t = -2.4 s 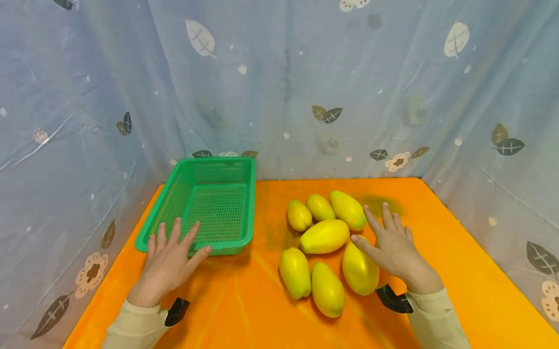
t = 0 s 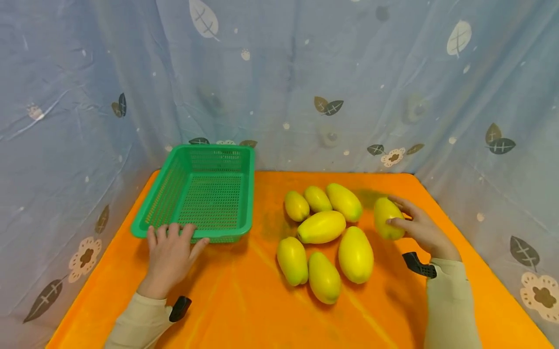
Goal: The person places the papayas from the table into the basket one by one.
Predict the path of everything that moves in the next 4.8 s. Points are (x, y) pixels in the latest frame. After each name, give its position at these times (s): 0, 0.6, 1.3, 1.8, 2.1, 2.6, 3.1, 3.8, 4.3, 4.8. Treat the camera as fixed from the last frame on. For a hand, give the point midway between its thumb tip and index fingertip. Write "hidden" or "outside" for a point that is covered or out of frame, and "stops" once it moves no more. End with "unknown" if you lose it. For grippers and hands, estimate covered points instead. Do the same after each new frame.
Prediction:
small yellow papaya: (388, 218) (223, 201) (214, 217) stops
large yellow papaya: (344, 202) (344, 202) (344, 202) (344, 202) (344, 202) (344, 202) (345, 202) (312, 170) (223, 191) (218, 196)
right hand: (387, 208) (220, 189) (213, 204) (319, 173) (352, 183) (349, 194) (350, 194) (317, 161) (228, 180) (220, 185)

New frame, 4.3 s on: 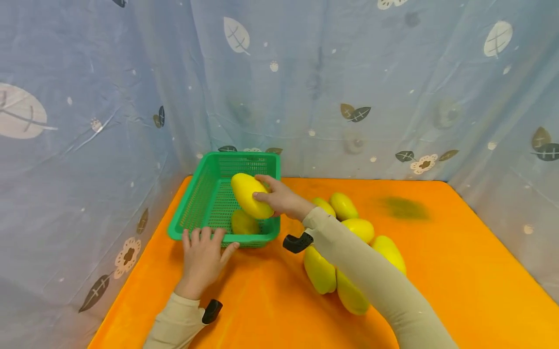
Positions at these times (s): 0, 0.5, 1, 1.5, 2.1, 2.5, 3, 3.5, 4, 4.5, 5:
large yellow papaya: (252, 196) (245, 200) (244, 215) (255, 216) stops
plump yellow papaya: (390, 255) (390, 255) (390, 255) (390, 255) (390, 255) (390, 255) (386, 263) (386, 263) (388, 261) (323, 202) (244, 210)
right hand: (256, 185) (248, 190) (243, 208) (252, 194) (383, 209) (395, 236) (387, 246) (387, 248) (391, 244) (326, 187) (243, 194)

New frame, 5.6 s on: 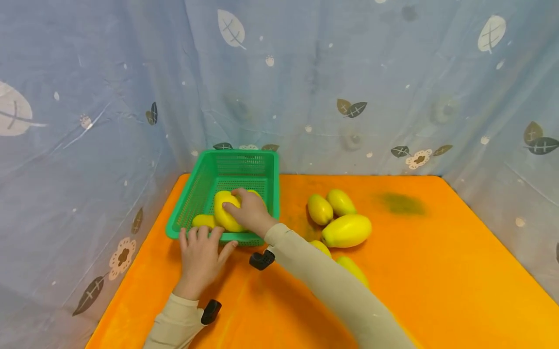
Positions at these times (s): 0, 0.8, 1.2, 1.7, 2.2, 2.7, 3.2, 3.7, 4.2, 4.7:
long yellow papaya: (347, 231) (347, 231) (347, 231) (347, 231) (347, 231) (348, 234) (349, 234) (340, 197) (270, 195) (242, 207)
right hand: (228, 198) (283, 175) (354, 171) (377, 200) (365, 215) (354, 215) (355, 215) (342, 175) (270, 174) (242, 187)

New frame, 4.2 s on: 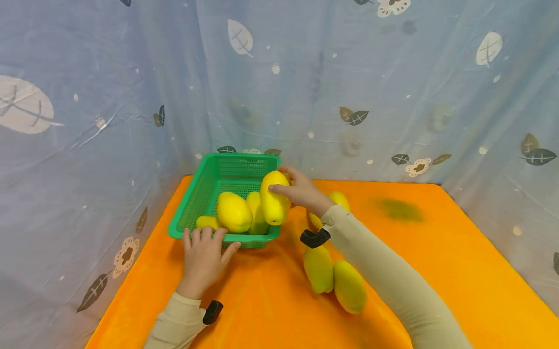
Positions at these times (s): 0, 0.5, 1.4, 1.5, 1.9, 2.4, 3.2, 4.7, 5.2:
long yellow papaya: (275, 197) (247, 208) (246, 183) stops
greenish-yellow papaya: (340, 202) (340, 202) (340, 202) (340, 202) (340, 202) (340, 202) (340, 207) (254, 186) (238, 205)
right hand: (274, 177) (246, 189) (266, 188) (280, 187) (350, 188) (361, 199) (342, 199) (254, 173) (235, 193)

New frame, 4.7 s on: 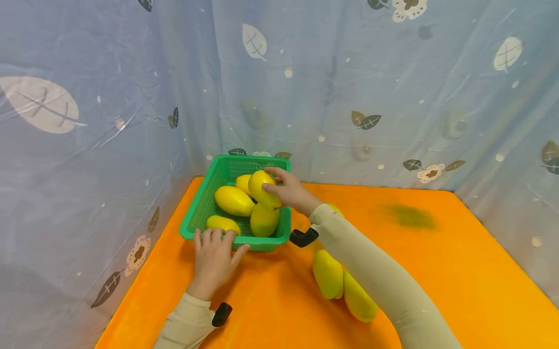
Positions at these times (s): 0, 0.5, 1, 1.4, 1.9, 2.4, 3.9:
greenish-yellow papaya: (265, 189) (248, 207) (241, 215) stops
yellow papaya: (360, 299) (360, 299) (360, 299) (360, 299) (360, 299) (360, 299) (341, 205)
right hand: (264, 176) (245, 195) (238, 208) (252, 198) (329, 191) (378, 235) (344, 192)

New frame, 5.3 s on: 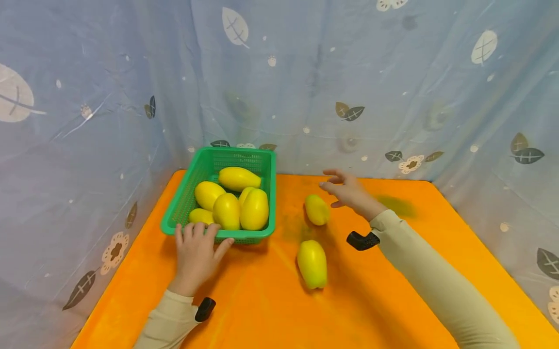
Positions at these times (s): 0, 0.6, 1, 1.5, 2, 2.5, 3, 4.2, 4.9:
small yellow papaya: (316, 209) (316, 209) (316, 209) (313, 189) (271, 168) (255, 177) (246, 181) stops
right hand: (322, 178) (334, 192) (320, 200) (316, 180) (273, 158) (257, 167) (254, 173) (342, 221) (318, 253)

